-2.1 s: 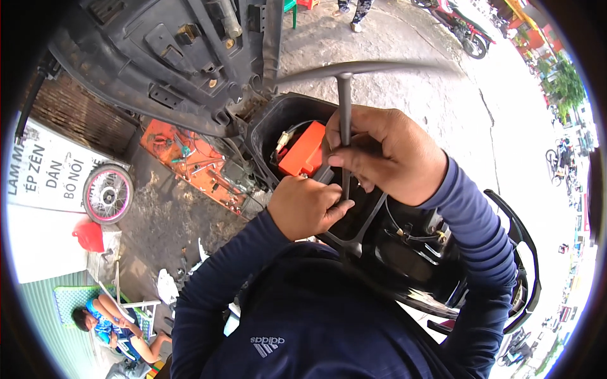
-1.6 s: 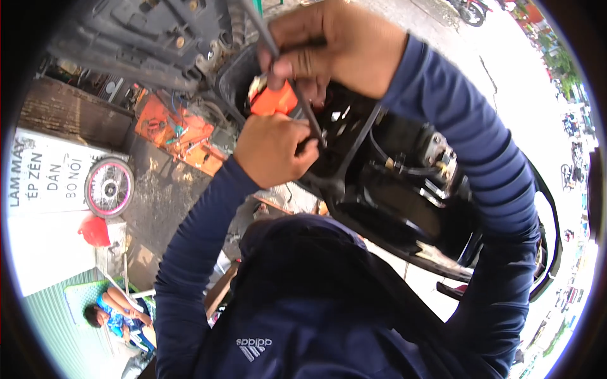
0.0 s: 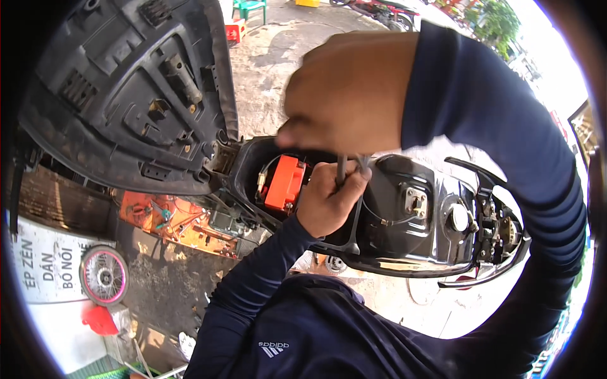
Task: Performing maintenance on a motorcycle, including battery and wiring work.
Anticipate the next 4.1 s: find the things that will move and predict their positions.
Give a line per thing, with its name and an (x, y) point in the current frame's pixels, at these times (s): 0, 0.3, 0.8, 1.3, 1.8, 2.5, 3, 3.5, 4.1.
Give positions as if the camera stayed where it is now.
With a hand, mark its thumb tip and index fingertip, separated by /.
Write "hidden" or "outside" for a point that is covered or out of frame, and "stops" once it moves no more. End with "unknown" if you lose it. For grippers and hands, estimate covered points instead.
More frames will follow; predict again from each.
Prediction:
metal T-handle socket wrench: (341, 166) (329, 182) (331, 164) hidden hidden (301, 159) (333, 223) (297, 209) (256, 192)
left hand: (361, 169)/(348, 194) (356, 173)/(346, 197) (364, 167)/(341, 182) (353, 180)/(352, 188) (350, 169)/(340, 194) (244, 181)/(242, 128) (332, 215)/(399, 200) (368, 253)/(342, 240) (344, 153)/(338, 143)
right hand: (280, 162)/(319, 142) (254, 184)/(345, 173) (285, 143)/(315, 121) (312, 183)/(327, 174) (342, 148)/(324, 132) (319, 193)/(342, 173) (302, 226)/(282, 211) (259, 216)/(259, 214) (270, 211)/(274, 201)

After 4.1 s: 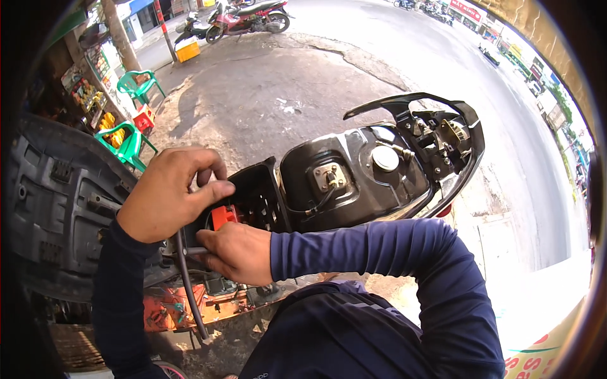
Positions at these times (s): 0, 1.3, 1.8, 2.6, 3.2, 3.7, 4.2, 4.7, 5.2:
metal T-handle socket wrench: (193, 252) (169, 254) (177, 243) (223, 167) (226, 159) (229, 162) (199, 171) (217, 163) (180, 150)
left hand: (223, 189)/(217, 183) (315, 249)/(267, 243) (271, 280)/(232, 284) (258, 179)/(261, 183) (266, 182)/(267, 185) (232, 185)/(237, 181) (220, 107)/(231, 76) (161, 203)/(201, 188) (157, 121)/(176, 141)
right hand: (210, 260)/(210, 250) (184, 267)/(175, 247) (194, 247)/(189, 230) (177, 161)/(185, 151) (192, 145)/(196, 139) (195, 137)/(190, 109) (195, 189)/(201, 194) (188, 160)/(175, 139) (194, 164)/(202, 145)

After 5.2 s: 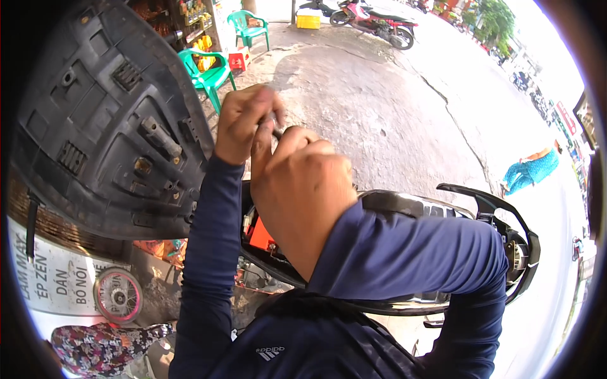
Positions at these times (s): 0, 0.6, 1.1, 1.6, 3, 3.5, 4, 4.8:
metal T-handle socket wrench: (278, 135) (289, 143) (284, 146) (283, 135) (248, 146) (241, 165) (238, 184) (239, 171)
left hand: (267, 89)/(276, 119) (380, 229)/(378, 191) (378, 161)/(364, 151) (319, 164)/(308, 156) (324, 234)/(315, 205) (332, 224)/(325, 195) (247, 250)/(248, 227) (235, 163)/(254, 181)
right hand: (287, 161)/(306, 146) (263, 150)/(280, 145) (261, 151)/(269, 138) (273, 139)/(278, 131) (226, 127)/(268, 116) (224, 146)/(242, 136) (230, 174)/(244, 158) (250, 182)/(246, 155)

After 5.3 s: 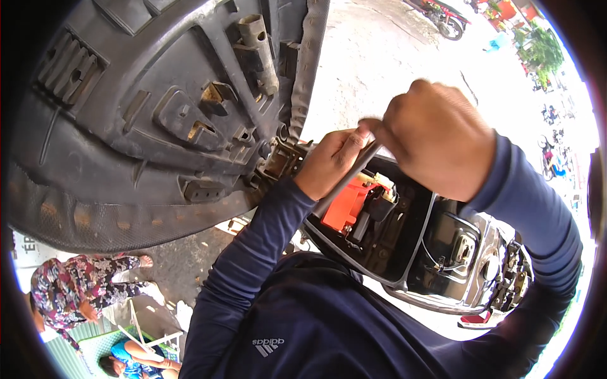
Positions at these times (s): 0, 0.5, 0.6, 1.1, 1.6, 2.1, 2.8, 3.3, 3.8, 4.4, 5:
metal T-handle socket wrench: (368, 152) (377, 150) (369, 148) (366, 135) (379, 183) (360, 173) (374, 155) (343, 192) (348, 229) (302, 177) (315, 169)
left hand: (362, 127)/(360, 157) (368, 134)/(374, 157) (365, 129)/(378, 150) (365, 134)/(365, 159) (332, 140)/(339, 121) (336, 175)/(362, 111) (316, 219)/(304, 100) (331, 213)/(340, 193) (326, 245)/(330, 228) (324, 207)/(329, 198) (329, 230)/(341, 204)
right hand: (379, 130)/(399, 127) (395, 148)/(406, 128) (383, 139)/(415, 145) (387, 145)/(403, 126) (350, 146)/(372, 140) (362, 148)/(376, 136) (367, 111)/(387, 115) (341, 157)/(372, 165) (352, 251)/(358, 235) (336, 202)/(336, 165) (367, 211)/(375, 206)

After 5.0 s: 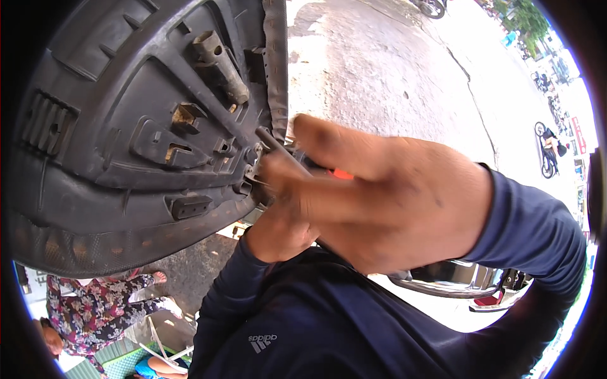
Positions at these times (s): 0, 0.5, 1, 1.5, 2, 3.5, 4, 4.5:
metal T-handle socket wrench: (296, 169) (251, 224) (307, 190) (345, 254) (336, 213) (532, 234) (548, 254) (538, 347)
left hand: (323, 227)/(331, 200) (325, 234)/(330, 217) (343, 297)/(343, 297) (393, 317)/(364, 311) outside/(301, 357) (298, 199)/(305, 192) (353, 226)/(358, 211) (416, 340)/(419, 333)
right hand: (347, 205)/(355, 199) (316, 233)/(288, 228) (315, 212)/(314, 197) (317, 242)/(318, 219) (286, 191)/(316, 175) (587, 229)/(569, 242) (572, 235)/(571, 223) (536, 338)/(528, 340)

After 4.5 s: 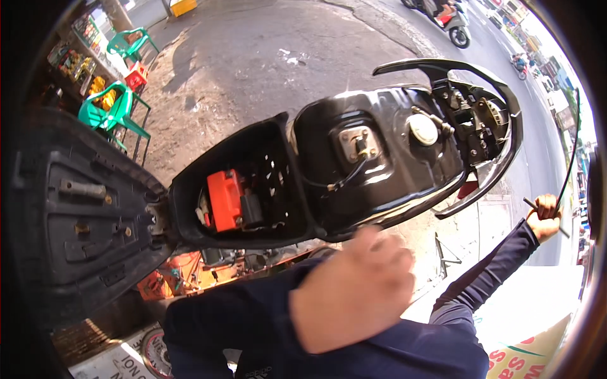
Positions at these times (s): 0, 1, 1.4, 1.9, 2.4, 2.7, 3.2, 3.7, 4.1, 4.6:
metal T-handle socket wrench: (566, 185) (374, 227) (393, 231) (410, 222) (398, 225) (392, 231) (381, 240) (336, 284) (306, 252) (295, 227)
black hinged motorcycle seat: (74, 213) (74, 213) (74, 213) (100, 217) (304, 129) stops
right hand: (557, 178)/(550, 186) (380, 240)/(381, 236) (392, 232)/(394, 232) (410, 234)/(411, 233) (394, 238)/(394, 239) (407, 241)/(406, 241) (373, 255)/(374, 255) (328, 287)/(330, 292) (296, 264)/(297, 263) (262, 275)/(267, 268)

